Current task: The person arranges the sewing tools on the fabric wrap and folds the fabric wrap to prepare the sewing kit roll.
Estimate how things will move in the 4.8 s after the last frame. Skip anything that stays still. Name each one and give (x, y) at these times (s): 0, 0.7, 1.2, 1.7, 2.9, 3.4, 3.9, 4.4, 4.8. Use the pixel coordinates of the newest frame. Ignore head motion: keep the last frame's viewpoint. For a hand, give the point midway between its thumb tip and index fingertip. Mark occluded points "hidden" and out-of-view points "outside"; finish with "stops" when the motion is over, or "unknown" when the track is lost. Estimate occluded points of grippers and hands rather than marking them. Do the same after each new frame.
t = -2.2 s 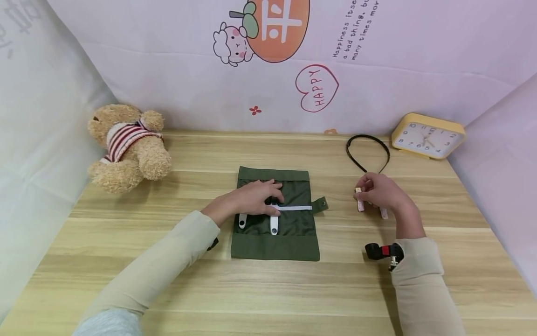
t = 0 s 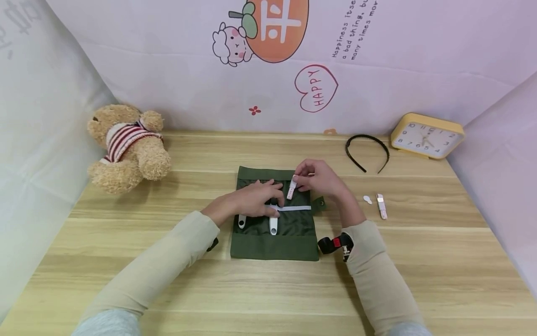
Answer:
small white needle case: (292, 188) (287, 196) (285, 204) (286, 209) stops
left hand: (286, 212) (286, 212) (286, 213) (285, 213) (289, 205) (294, 196) (296, 202) (296, 206) (293, 207)
right hand: (299, 177) (293, 187) (289, 192) (289, 198) (304, 186) (341, 183) (371, 186) (372, 197) (370, 199)

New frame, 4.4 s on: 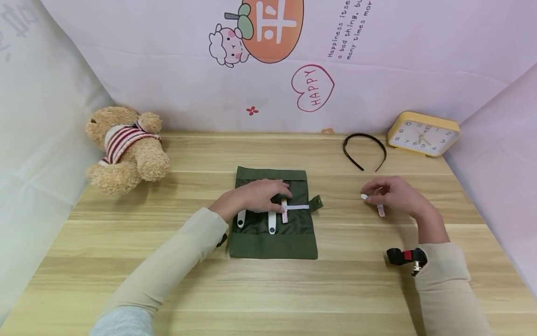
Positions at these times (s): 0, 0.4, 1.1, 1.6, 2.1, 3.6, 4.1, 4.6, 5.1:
small silver needle threader: (365, 197) (364, 196) (358, 190) (354, 192) (352, 192) (331, 177) (309, 184) (299, 189) (296, 193)
right hand: (369, 196) (367, 197) (364, 193) (363, 193) (362, 195) (335, 176) (315, 183) (304, 188) (302, 191)

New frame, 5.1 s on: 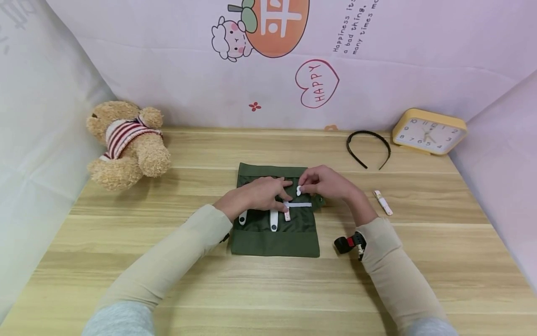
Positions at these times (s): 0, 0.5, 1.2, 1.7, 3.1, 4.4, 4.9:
right hand: (305, 189) (303, 192) (302, 193) (302, 194) (319, 183) (381, 187) (381, 196)

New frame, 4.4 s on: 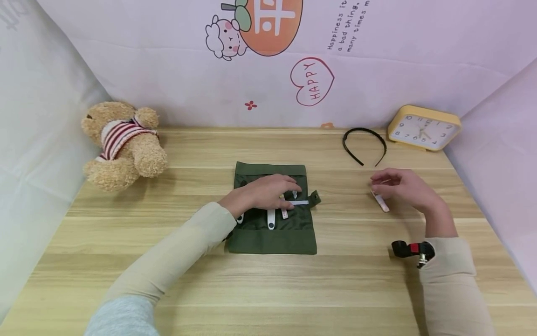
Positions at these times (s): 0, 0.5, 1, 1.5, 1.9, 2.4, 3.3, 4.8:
small white needle case: (381, 201) (379, 199) (378, 198) (362, 184) (341, 181) (320, 178) (303, 187) (301, 202)
right hand: (377, 183) (377, 193) (376, 190) (362, 174) (343, 171) (326, 168) (310, 180) (304, 191)

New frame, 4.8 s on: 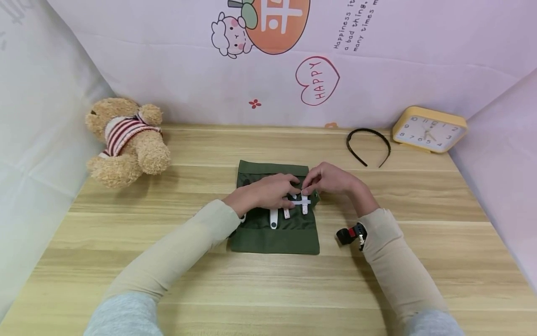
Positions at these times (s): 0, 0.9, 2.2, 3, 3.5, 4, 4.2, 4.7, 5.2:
green fabric wrap: (274, 207) (274, 207) (275, 204) (277, 195) (282, 187) stops
small white needle case: (287, 212) (287, 212) (287, 212) (291, 187) (290, 178) (287, 174) stops
small silver needle threader: (294, 196) (294, 196) (294, 196) (290, 174) (284, 166) (278, 166) (274, 168) stops
small white needle case: (305, 202) (304, 197) (304, 197) (302, 175) (296, 164) (288, 160) (284, 161) stops
left hand: (304, 199) (303, 195) (251, 169) (243, 176) (240, 185) (245, 199) (246, 207) (247, 212) (253, 214)
right hand: (308, 191) (321, 184) (309, 238) (321, 210) (326, 188) (328, 172) (325, 168) (321, 165) (319, 188)

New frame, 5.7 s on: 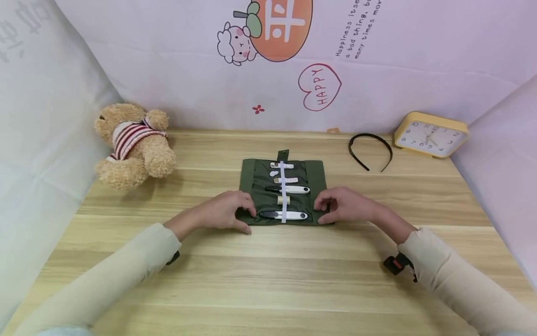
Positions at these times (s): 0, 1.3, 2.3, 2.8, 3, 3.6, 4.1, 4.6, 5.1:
green fabric wrap: (284, 191) (283, 194) (283, 191) (283, 191) (283, 191) (283, 191) (283, 191) (281, 208) (280, 207)
small white needle case: (283, 166) (283, 175) (282, 174) (282, 174) (282, 174) (282, 174) (282, 174) (283, 196) hidden
left hand: (259, 226) (253, 208) (256, 191) (281, 203) (283, 203) (284, 201) (282, 198) (285, 213) (279, 201)
right hand: (322, 217) (325, 212) (318, 191) (317, 193) (317, 193) (293, 206) (293, 202) (298, 206) (295, 196)

